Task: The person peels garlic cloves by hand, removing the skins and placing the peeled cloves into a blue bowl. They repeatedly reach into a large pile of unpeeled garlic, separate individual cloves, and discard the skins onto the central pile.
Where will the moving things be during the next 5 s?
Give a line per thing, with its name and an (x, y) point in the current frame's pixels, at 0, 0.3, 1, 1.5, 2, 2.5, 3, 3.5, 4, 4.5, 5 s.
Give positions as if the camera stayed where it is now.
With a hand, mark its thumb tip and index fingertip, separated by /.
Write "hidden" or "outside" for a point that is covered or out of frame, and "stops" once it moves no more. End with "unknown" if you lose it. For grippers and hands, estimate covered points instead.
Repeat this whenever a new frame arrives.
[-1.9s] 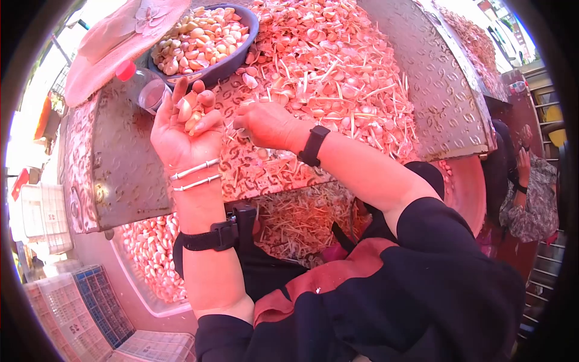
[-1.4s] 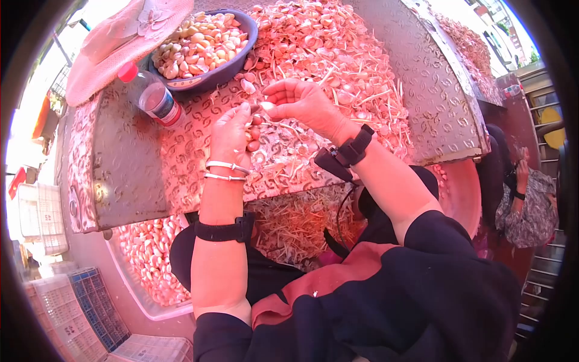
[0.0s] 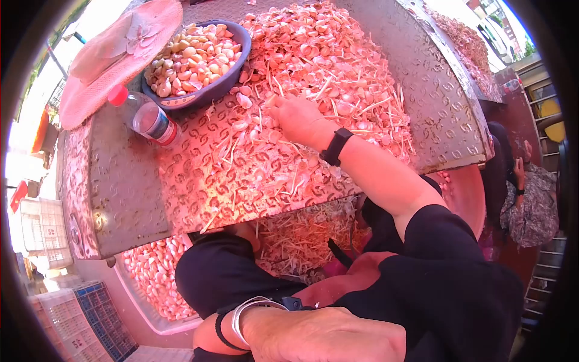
handful of garlic cloves: hidden (345, 339) (266, 216) (138, 279) hidden hidden hidden hidden hidden hidden hidden
plump white garlic clove: hidden hidden (326, 135) (314, 152) (315, 194) (376, 299) (343, 238) (317, 195) (278, 182) (246, 186) (247, 192)
left hand: outside (351, 359)/(375, 348) (272, 199)/(278, 179) (137, 274)/(130, 268) (306, 196)/(305, 183) (364, 316)/(375, 270) (428, 359)/(436, 350) (300, 187)/(308, 177) (259, 175)/(276, 178) (233, 170)/(235, 161) (234, 169)/(237, 161)
right hand: (284, 121)/(275, 114) (271, 130)/(265, 123) (330, 136)/(321, 132) (316, 161)/(310, 155) (327, 201)/(316, 180) (390, 292)/(399, 285) (464, 326)/(468, 325) (334, 194)/(335, 186) (286, 190)/(274, 173) (242, 125)/(240, 122) (280, 139)/(277, 134)

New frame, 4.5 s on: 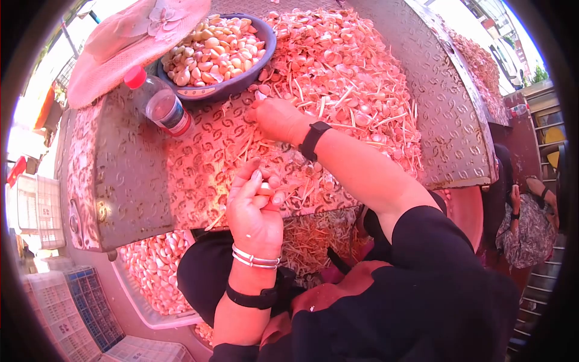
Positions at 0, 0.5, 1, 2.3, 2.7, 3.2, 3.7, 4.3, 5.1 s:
small garlic clove: hidden hidden (281, 126) hidden (363, 282) hidden hidden hidden hidden
pale garlic clove: hidden hidden hidden hidden (301, 122) (313, 173) (297, 184) hidden hidden
handful of garlic cloves: hidden hidden hidden hidden hidden hidden (297, 202) (246, 195) (226, 187)
left hand: (253, 171)/(256, 161) (255, 170)/(259, 162) (252, 165)/(262, 162) outside (342, 273)/(352, 269) (306, 172)/(308, 164) (284, 177)/(297, 167) (224, 175)/(239, 177) (200, 166)/(219, 154)
right hand: (260, 124)/(258, 121) (299, 143)/(296, 138) (284, 133)/(284, 121) (291, 122)/(285, 115) (305, 124)/(300, 120) (321, 183)/(318, 170) (307, 162)/(302, 153) (273, 111)/(267, 100) (259, 111)/(254, 108)

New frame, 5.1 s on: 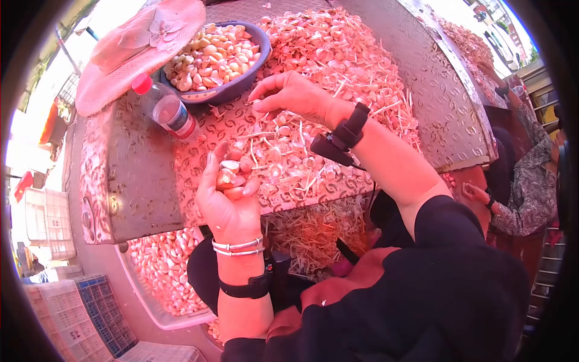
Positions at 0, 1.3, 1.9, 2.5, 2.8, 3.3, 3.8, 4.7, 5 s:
handful of garlic cloves: (230, 176) (277, 179) (287, 239) (275, 238) (247, 264) (187, 280) (154, 287) hidden hidden
long white garlic clove: (257, 104) hidden outside (349, 302) (309, 319) (253, 335) (156, 294) hidden hidden
small pinkish garlic clove: hidden hidden hidden hidden hidden hidden hidden (225, 186) (267, 193)
left hand: (205, 158)/(222, 146) (264, 158)/(279, 151) (267, 215)/(289, 208) (258, 215)/(276, 206) (225, 245)/(245, 234) (210, 284)/(245, 269) (137, 281)/(142, 271) (147, 249)/(142, 246) (195, 271)/(191, 261)
right hand: (256, 107)/(252, 105) outside outside (374, 302)/(340, 293) outside (260, 341)/(243, 329) (259, 127)/(256, 122) (234, 181)/(229, 178) (278, 192)/(269, 188)

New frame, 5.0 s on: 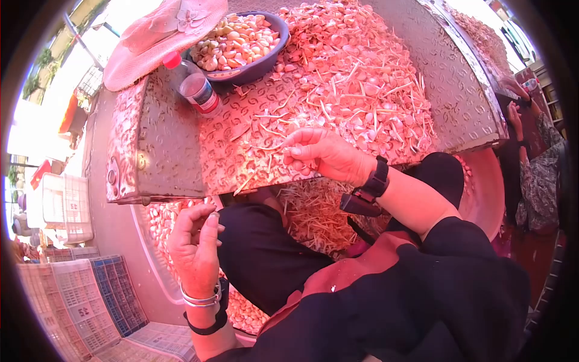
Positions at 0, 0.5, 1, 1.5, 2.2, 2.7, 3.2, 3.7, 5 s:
small pinkish garlic clove: (285, 150) (319, 176) (309, 171) hidden hidden hidden hidden hidden hidden
left hand: (212, 218)/(210, 208) (315, 173)/(315, 174) (291, 161)/(302, 160) (274, 169)/(270, 151) (252, 112)/(249, 99) (277, 108)/(276, 102) (326, 118)/(317, 118) (319, 117)/(317, 118) (260, 104)/(276, 105)
right hand: (296, 150)/(287, 147) (326, 177)/(326, 176) (319, 174)/(316, 170) (299, 133)/(295, 126) (285, 73)/(277, 68) (287, 94)/(285, 90) (327, 103)/(325, 114) (329, 103)/(329, 111) (473, 277)/(447, 302)

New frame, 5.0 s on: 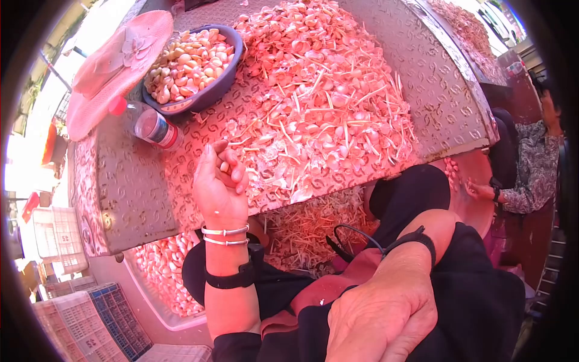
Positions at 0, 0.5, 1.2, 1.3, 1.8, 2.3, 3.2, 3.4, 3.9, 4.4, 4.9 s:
handful of small garlic cloves: (225, 168) (212, 180) (260, 175) (257, 174) (237, 170) (234, 177) hidden hidden hidden (253, 182) (229, 181)
small brown-tipped garlic clove: hidden hidden (266, 139) (270, 141) (232, 146) (230, 151) (329, 330) hidden hidden hidden hidden
left hand: (206, 148)/(224, 145) (201, 149)/(215, 149) (259, 145)/(261, 139) (268, 151)/(267, 142) (226, 145)/(233, 140) (223, 146)/(229, 142) (323, 317)/(344, 313) outside outside/(368, 357) (238, 156)/(256, 152) (220, 152)/(225, 137)
right hand: outside (254, 86)/(252, 85) (271, 149)/(257, 133) (270, 158)/(253, 137) (270, 142)/(263, 135) (242, 156)/(236, 149) (282, 138)/(282, 136) (266, 135)/(264, 131) (269, 126)/(269, 118) (255, 132)/(248, 129) (293, 135)/(290, 130)

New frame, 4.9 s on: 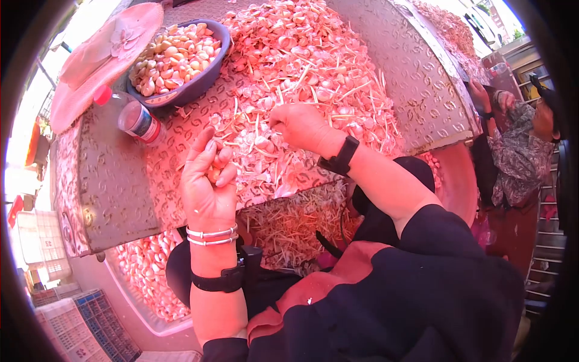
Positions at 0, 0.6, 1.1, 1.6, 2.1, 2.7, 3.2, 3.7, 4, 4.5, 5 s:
handful of small garlic cloves: (215, 171) (202, 168) (232, 165) (220, 166) (205, 166) (187, 171) (201, 175) (211, 172) (216, 170) (183, 180) (177, 182)
tiny garlic clove: hidden hidden (275, 134) (251, 129) hidden hidden hidden hidden hidden hidden hidden
left hand: (206, 141)/(211, 126) (190, 141)/(196, 136) (225, 140)/(235, 135) (249, 131)/(248, 134) (191, 137)/(200, 132) (170, 139)/(176, 127) (182, 136)/(194, 127) (201, 136)/(207, 130) (206, 137)/(212, 131) (170, 145)/(180, 133) (155, 147)/(167, 137)
right hand: (278, 128)/(275, 123) (272, 143)/(269, 135) (277, 131)/(276, 131) (254, 122)/(251, 124) (290, 187)/(285, 180) (278, 126)/(272, 121) (255, 152)/(247, 149) (272, 129)/(264, 125) (268, 133)/(264, 127) (257, 143)/(251, 138) (231, 168)/(230, 161)

